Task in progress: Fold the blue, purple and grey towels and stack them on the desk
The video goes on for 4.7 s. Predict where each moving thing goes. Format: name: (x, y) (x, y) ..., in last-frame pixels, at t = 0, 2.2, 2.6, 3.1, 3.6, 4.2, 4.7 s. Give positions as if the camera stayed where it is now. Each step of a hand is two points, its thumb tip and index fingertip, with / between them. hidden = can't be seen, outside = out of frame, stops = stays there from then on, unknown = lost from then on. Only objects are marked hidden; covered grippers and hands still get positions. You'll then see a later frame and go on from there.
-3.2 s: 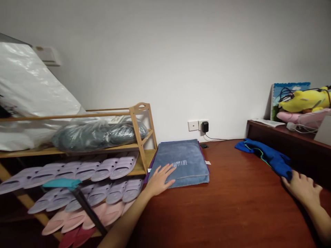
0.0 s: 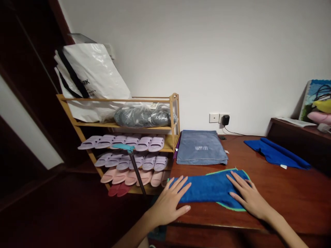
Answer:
blue towel with green trim: (209, 188) (213, 178) (213, 178) (213, 178) (214, 184) (223, 193) (224, 196)
left hand: (185, 208)/(193, 184) (200, 167)/(201, 159) (201, 168)/(202, 162) (202, 169)/(202, 161) (193, 167)/(197, 169) (169, 170)/(171, 169) (172, 177)/(173, 173)

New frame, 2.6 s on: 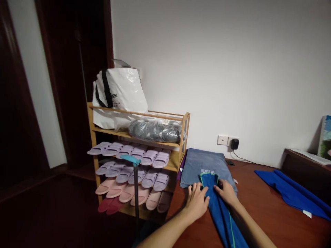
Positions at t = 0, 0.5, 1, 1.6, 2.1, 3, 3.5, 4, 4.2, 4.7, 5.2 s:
blue towel with green trim: (221, 212) (221, 212) (223, 221) (235, 237) (234, 241) outside (245, 240) (235, 209) (232, 206) (230, 212) (237, 226)
left hand: (209, 197)/(210, 189) (209, 198)/(210, 188) (201, 194)/(204, 197) (175, 193)/(177, 193) (176, 202)/(176, 197) (176, 194)/(179, 191) (182, 178)/(182, 176) (185, 163)/(186, 162) (185, 160)/(187, 160) (184, 173)/(184, 166) (183, 219)/(179, 219)
right hand: (216, 185)/(217, 182) (215, 186)/(215, 180) (228, 195)/(227, 196) (306, 242)/(298, 234) (318, 244)/outside (329, 234)/(328, 233) (329, 213)/(329, 217) unknown

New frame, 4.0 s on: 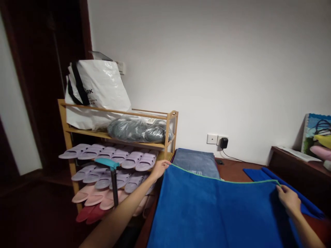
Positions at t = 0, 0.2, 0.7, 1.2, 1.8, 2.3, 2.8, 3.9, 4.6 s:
blue towel with green trim: (220, 214) (218, 209) (216, 215) (221, 232) (221, 233) (224, 239) (221, 235) (216, 228) (218, 227)
left hand: (170, 165)/(171, 165) (170, 162)/(173, 162) (169, 176)/(169, 168) (161, 231)/(155, 232) (157, 230)/(156, 217) (147, 241)/(155, 215) outside/(173, 234) (185, 185)/(187, 175) (183, 188)/(182, 175)

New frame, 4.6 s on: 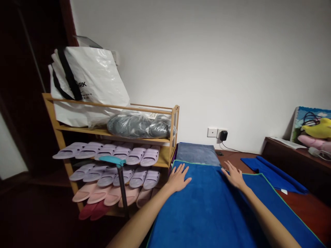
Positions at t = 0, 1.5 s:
right hand: (222, 170)/(223, 163) (255, 182)/(255, 176)

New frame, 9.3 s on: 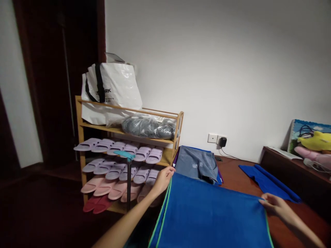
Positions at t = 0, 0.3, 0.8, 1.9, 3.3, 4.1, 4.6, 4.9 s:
blue towel with green trim: (215, 215) (206, 208) (190, 192) stops
left hand: (173, 173)/(175, 174) (171, 174)/(174, 173) (192, 172)/(192, 165) (193, 176)/(192, 167) (192, 177)/(192, 168) (190, 169)/(191, 164) stops

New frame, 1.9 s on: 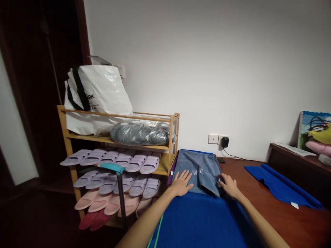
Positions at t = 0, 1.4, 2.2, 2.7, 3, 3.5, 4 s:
left hand: (193, 184)/(192, 174) (192, 187)/(192, 175) (190, 177)/(191, 170) (190, 177)/(191, 170) (190, 177)/(191, 170) (189, 157)/(186, 151) (186, 154)/(187, 152)
right hand: (222, 182)/(219, 178) (224, 176)/(228, 178) (210, 154)/(210, 157) unknown

